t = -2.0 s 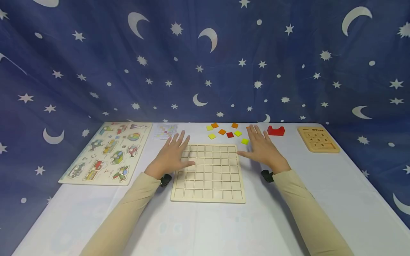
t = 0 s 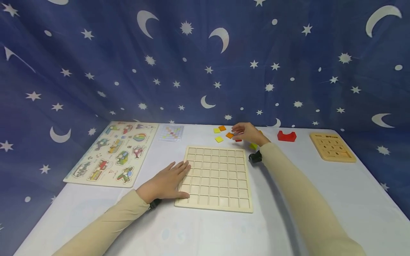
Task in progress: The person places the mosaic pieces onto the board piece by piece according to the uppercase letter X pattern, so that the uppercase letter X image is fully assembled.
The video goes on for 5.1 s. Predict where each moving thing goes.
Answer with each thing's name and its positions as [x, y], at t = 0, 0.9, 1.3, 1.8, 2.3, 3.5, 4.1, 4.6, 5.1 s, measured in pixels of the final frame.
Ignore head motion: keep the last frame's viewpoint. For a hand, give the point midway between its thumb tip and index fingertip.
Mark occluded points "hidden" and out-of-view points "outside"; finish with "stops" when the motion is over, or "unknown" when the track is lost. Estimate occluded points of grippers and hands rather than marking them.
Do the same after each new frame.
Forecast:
orange square mosaic tile: [229, 135] [229, 138] [229, 139] [229, 138] [228, 139] [228, 140] [230, 142] [218, 145] [204, 149]
right hand: [231, 134] [228, 137] [229, 138] [230, 137] [228, 140] [229, 141] [231, 144] [219, 147] [204, 152]

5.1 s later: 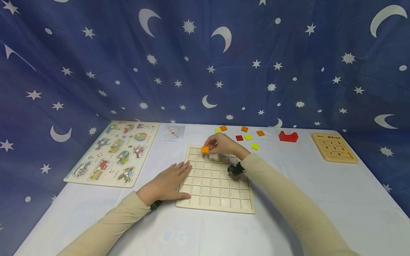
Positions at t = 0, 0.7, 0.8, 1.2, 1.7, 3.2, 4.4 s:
orange square mosaic tile: [205, 149] [201, 156] stops
right hand: [206, 152] [201, 158] [201, 158] [201, 159] [202, 158] [253, 127] [257, 137]

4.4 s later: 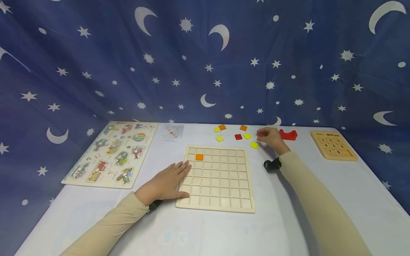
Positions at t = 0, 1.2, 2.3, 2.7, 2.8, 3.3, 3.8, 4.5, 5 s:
orange square mosaic tile: [261, 136] [267, 150] [265, 155] [266, 156] [266, 156] [266, 156] [257, 151] [224, 152] [211, 159]
right hand: [256, 135] [265, 146] [264, 152] [264, 155] [265, 156] [266, 157] [257, 153] [225, 154] [212, 162]

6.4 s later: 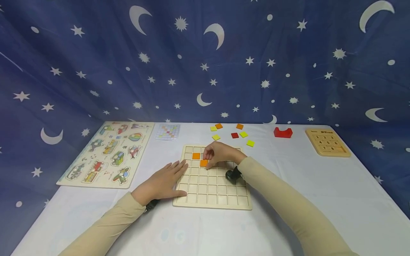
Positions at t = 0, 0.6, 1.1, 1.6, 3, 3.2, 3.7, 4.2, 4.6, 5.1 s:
right hand: [205, 165] [210, 161] [228, 149] [237, 141] [230, 135] [230, 136] [229, 140] stops

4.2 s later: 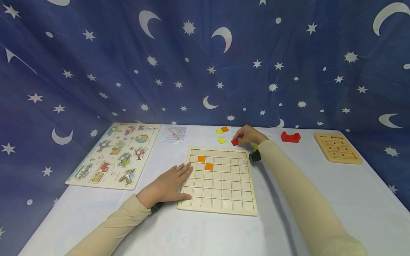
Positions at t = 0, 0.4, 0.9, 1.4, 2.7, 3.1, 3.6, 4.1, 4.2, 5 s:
red square mosaic tile: [235, 142] [235, 142] [236, 141] [232, 148] [219, 168] [219, 172] stops
right hand: [235, 143] [235, 143] [236, 143] [233, 150] [220, 171] [219, 174] [218, 176] [219, 176] [219, 176] [239, 157]

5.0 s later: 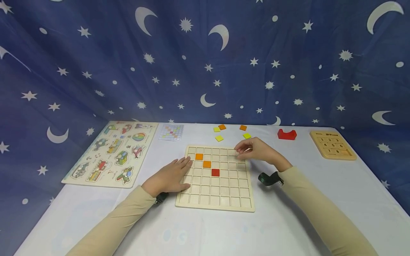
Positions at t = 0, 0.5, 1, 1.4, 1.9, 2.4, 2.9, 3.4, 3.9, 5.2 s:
yellow square mosaic tile: [254, 145] [254, 145] [254, 145] [254, 145] [253, 146] [253, 145] [254, 145] [254, 145] [246, 146] [223, 162]
right hand: [236, 154] [252, 145] [255, 144] [253, 145] [253, 146] [253, 146] [253, 146] [253, 146] [246, 149] [224, 164]

